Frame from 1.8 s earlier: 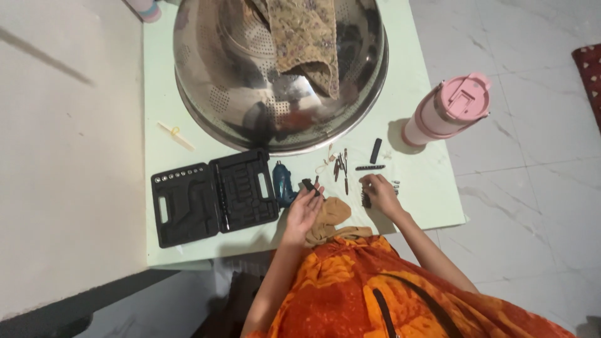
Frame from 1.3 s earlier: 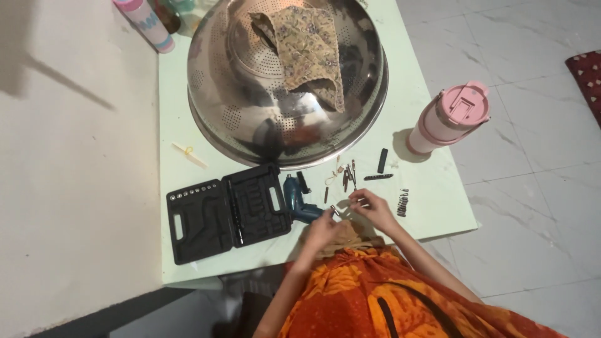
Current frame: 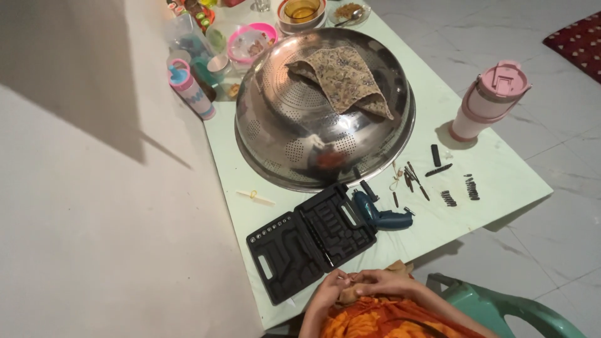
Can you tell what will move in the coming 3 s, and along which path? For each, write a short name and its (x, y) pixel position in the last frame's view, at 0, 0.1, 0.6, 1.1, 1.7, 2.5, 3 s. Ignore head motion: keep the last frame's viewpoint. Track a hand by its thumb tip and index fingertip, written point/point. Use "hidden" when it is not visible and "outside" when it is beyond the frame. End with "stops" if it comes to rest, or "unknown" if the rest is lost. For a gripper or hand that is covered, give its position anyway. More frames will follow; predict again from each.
tan cloth: (362, 286) (361, 288) (368, 278) (421, 253) (449, 255) (457, 254) (456, 257)
small metal screwdriver bit: hidden hidden (352, 269) (393, 251) (440, 229) hidden hidden
left hand: (350, 277)/(350, 280) (346, 274)/(345, 277) (350, 254)/(352, 255) (397, 233)/(401, 236) (437, 231)/(437, 228) (469, 243)/(464, 241) (460, 238)/(462, 242)
right hand: (356, 290)/(351, 283) (356, 298)/(354, 292) (371, 259)/(373, 267) (445, 223)/(431, 226) (464, 256)/(452, 258) (460, 237)/(454, 250) (464, 243)/(461, 250)

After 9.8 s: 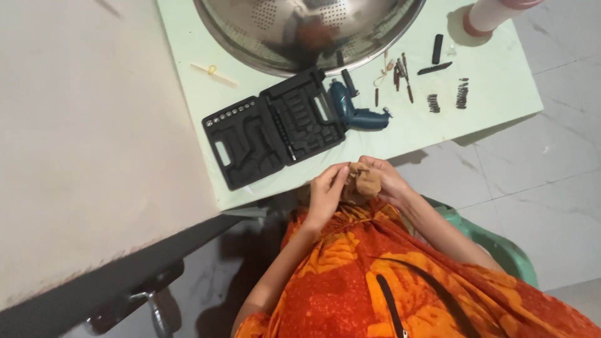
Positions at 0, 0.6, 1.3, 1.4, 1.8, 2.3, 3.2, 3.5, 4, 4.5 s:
blue cordless screwdriver: (350, 114) (350, 114) (350, 114) (350, 114) (350, 114) (350, 114) (351, 117) (353, 116) (363, 102) (374, 104)
tan cloth: (363, 181) (391, 161) (405, 145) (405, 144) (399, 147) (390, 154) (380, 128) (378, 122) (382, 119) (392, 113)
small metal screwdriver bit: (351, 174) hidden hidden hidden hidden hidden hidden (371, 88) (365, 91) (378, 86)
left hand: (348, 171)/(349, 164) (383, 150)/(379, 147) (396, 133)/(391, 133) (395, 134)/(390, 137) (387, 137)/(391, 142) (376, 133)/(375, 138) (345, 98)/(327, 79) (348, 102)/(331, 71) (368, 104)/(356, 75) (378, 111)/(371, 79)
right hand: (359, 165)/(359, 170) (387, 146)/(390, 153) (400, 133)/(400, 138) (401, 131)/(401, 137) (401, 136)/(400, 137) (399, 132)/(397, 134) (386, 96)/(381, 95) (378, 87)/(376, 84) (374, 87)/(371, 84) (384, 87)/(381, 79)

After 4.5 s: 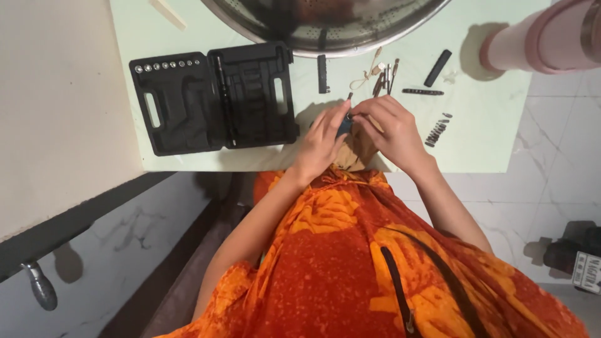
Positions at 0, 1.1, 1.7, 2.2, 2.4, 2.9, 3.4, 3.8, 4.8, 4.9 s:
blue cordless screwdriver: (344, 127) (344, 134) (347, 134) (348, 136) (347, 136) (347, 134) (308, 124) (295, 131) (359, 135) (358, 135)
tan cloth: (355, 153) (361, 150) (361, 153) (360, 156) (358, 156) (358, 155) (338, 136) stops
small metal screwdriver bit: (350, 116) (357, 124) (358, 126) (356, 129) (356, 129) (356, 128) (307, 72) (286, 64) (327, 87) (327, 86)
left hand: (345, 134)/(347, 103) (350, 143)/(347, 115) (351, 145)/(351, 118) (350, 146)/(352, 119) (351, 146)/(351, 119) (352, 144)/(351, 115) (324, 104)/(302, 85) (307, 99)/(291, 93) (368, 114)/(360, 106) (369, 114)/(360, 107)
right hand: (357, 119)/(357, 109) (366, 124)/(366, 118) (364, 127)/(366, 122) (360, 132)/(362, 128) (362, 134)/(361, 126) (359, 133)/(358, 124) (313, 168)/(317, 125) (315, 174)/(313, 131) (354, 159)/(363, 120) (354, 158)/(364, 120)

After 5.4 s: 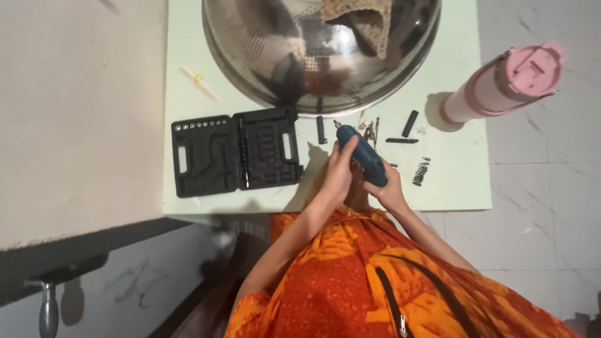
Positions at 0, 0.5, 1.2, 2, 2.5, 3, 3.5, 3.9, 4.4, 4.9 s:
blue cordless screwdriver: (364, 158) (375, 164) (373, 165) (373, 166) (399, 134) (396, 115) (391, 115) stops
small metal screwdriver bit: (335, 122) (333, 138) (329, 145) (330, 144) (354, 111) (375, 83) stops
left hand: (353, 140)/(357, 137) (331, 137)/(336, 133) (327, 141)/(331, 139) (326, 142)/(331, 139) (328, 140)/(329, 126) (351, 85)/(321, 30) (349, 90)/(321, 34) stops
right hand: (365, 182)/(367, 160) (377, 191)/(372, 180) (376, 193)/(371, 180) (376, 193)/(372, 183) (388, 156)/(385, 147) (388, 133)/(384, 126) (382, 133)/(380, 127) stops

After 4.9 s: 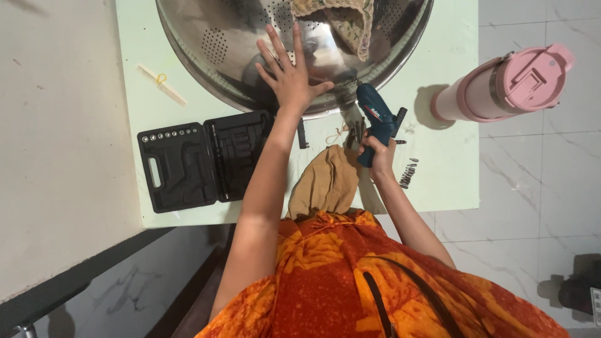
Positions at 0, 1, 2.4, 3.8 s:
blue cordless screwdriver: (377, 117) (382, 123) (367, 192) (347, 182)
small metal screwdriver bit: (357, 80) (359, 86) (341, 140) (314, 160)
left hand: (330, 88)/(294, 27) (330, 91)/(293, 30) (365, 180)/(371, 169) (338, 160)/(351, 168)
right hand: (366, 138)/(365, 134) (371, 147)/(369, 139) (357, 211)/(366, 196) (342, 202)/(347, 192)

